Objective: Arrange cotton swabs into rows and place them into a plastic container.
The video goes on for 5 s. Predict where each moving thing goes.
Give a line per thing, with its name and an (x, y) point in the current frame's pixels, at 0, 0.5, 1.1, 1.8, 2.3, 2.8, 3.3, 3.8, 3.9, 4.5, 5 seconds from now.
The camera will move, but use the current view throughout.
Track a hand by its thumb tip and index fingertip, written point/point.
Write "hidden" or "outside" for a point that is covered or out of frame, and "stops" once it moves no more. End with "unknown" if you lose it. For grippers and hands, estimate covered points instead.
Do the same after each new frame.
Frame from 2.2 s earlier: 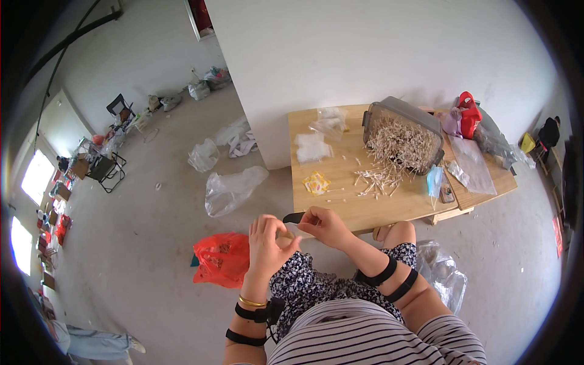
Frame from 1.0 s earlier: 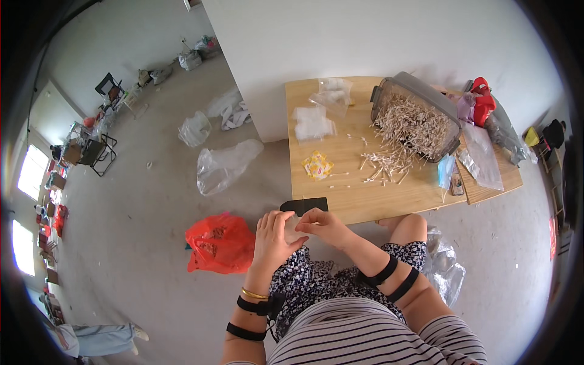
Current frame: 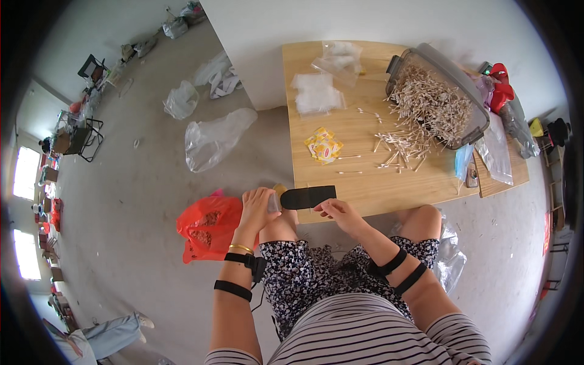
small clear plastic bag: (273, 203) (285, 201) (301, 196) (290, 199) stops
left hand: (277, 213)/(273, 191) (287, 213)/(284, 189) (312, 211)/(307, 181) (333, 214)/(319, 186) (356, 202)/(345, 174) unknown
right hand: (321, 203)/(315, 210) (328, 206)/(322, 212) (332, 208)/(326, 212) (367, 184)/(369, 176) (351, 179)/(352, 173) (392, 171)/(388, 160) (359, 179)/(358, 176) (398, 183)/(396, 175) (402, 182)/(399, 174) (369, 169)/(369, 167) (373, 153)/(385, 145)

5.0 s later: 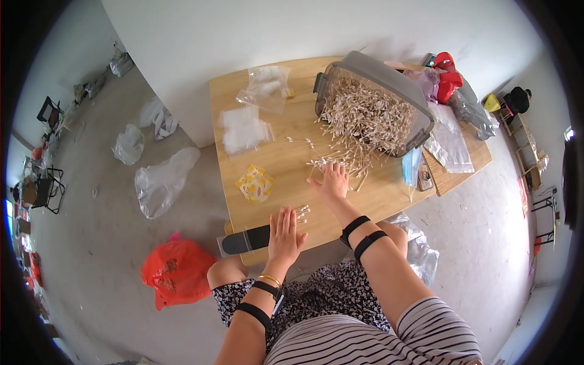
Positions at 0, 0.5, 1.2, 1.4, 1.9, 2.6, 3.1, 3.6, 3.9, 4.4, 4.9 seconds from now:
left hand: (307, 233)/(292, 210) (305, 235)/(294, 212) (308, 234)/(296, 211) (308, 236)/(297, 211) (309, 215)/(296, 188) (304, 231)/(292, 203) stops
right hand: (311, 179)/(323, 168) (307, 203)/(306, 201) (324, 187)/(327, 184) (308, 200)/(308, 196) (320, 199)/(320, 185) (311, 207)/(304, 199) (318, 205)/(318, 202) (310, 196)/(310, 195) (305, 200)/(305, 198) (309, 204)/(309, 201) (315, 201)/(316, 199)

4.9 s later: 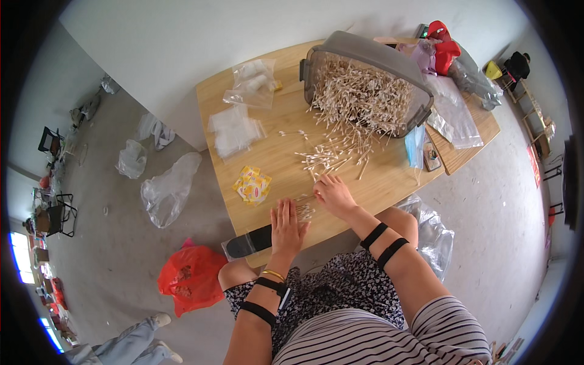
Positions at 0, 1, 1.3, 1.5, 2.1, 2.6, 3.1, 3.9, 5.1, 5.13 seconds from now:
left hand: (308, 222)/(290, 201) (308, 221)/(290, 198) (309, 221)/(289, 198) (309, 211)/(285, 190) (302, 224)/(279, 198) (306, 227)/(284, 200) (312, 216)/(286, 192) (316, 225)/(294, 201) (306, 207)/(288, 186) (306, 208)/(287, 186)
right hand: (317, 194)/(318, 191) (302, 200)/(291, 189) (319, 201)/(310, 190) (317, 201)/(310, 191) (314, 203)/(307, 193) (310, 198)/(303, 187) (322, 200)/(317, 190) (311, 173)/(310, 171) (317, 190)/(314, 183) (319, 190)/(317, 183)

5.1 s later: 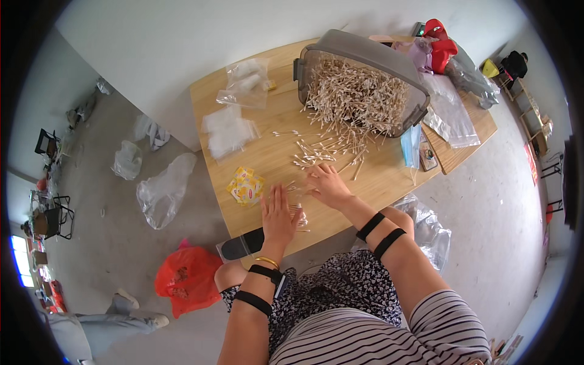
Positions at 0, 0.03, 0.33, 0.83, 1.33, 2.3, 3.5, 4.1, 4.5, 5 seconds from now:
left hand: (300, 208)/(281, 187) (300, 209)/(281, 187) (303, 216)/(286, 193) (307, 214)/(286, 190) (308, 211)/(289, 186) (301, 208)/(283, 184) (300, 197)/(280, 174) (299, 198)/(282, 175) (303, 196)/(285, 172) unknown
right hand: (311, 191)/(308, 183) (313, 190)/(310, 184) (320, 182)/(321, 181) (307, 172)/(307, 168) (300, 177)/(300, 175) (314, 170)/(314, 169) (293, 173)/(291, 168) (321, 167)/(320, 162) (292, 175)/(290, 171) (316, 168)/(314, 159)

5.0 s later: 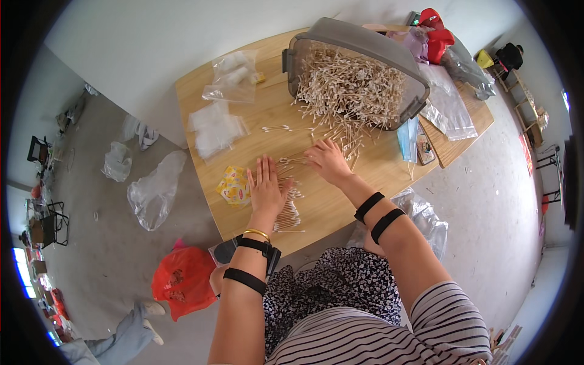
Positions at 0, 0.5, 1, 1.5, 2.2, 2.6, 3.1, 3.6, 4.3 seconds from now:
right hand: (309, 164)/(307, 155) (313, 157)/(313, 155) (281, 161)/(281, 159) (301, 167)/(296, 162) (281, 167)/(275, 154) (292, 183)/(286, 168) (313, 186)/(308, 174) (317, 192)/(312, 178) (297, 211)/(292, 195)

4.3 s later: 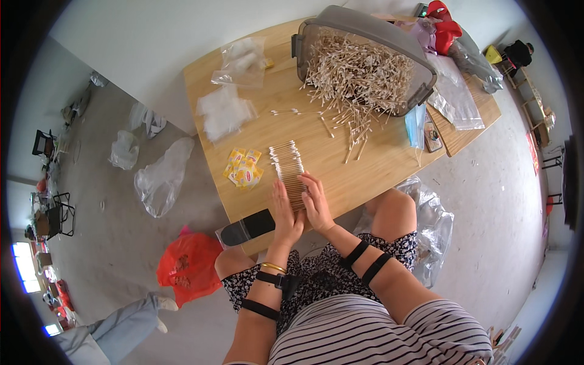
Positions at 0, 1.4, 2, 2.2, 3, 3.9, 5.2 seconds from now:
left hand: (301, 207)/(279, 181) (319, 210)/(295, 180) (306, 167)/(280, 145) (277, 153)/(257, 141) (285, 157)/(266, 138) unknown
right hand: (304, 194)/(299, 178) (324, 184)/(321, 171) (324, 183)/(323, 171) (313, 161)/(310, 146) (300, 134)/(301, 119) (287, 127)/(286, 126) (321, 151)/(320, 148)

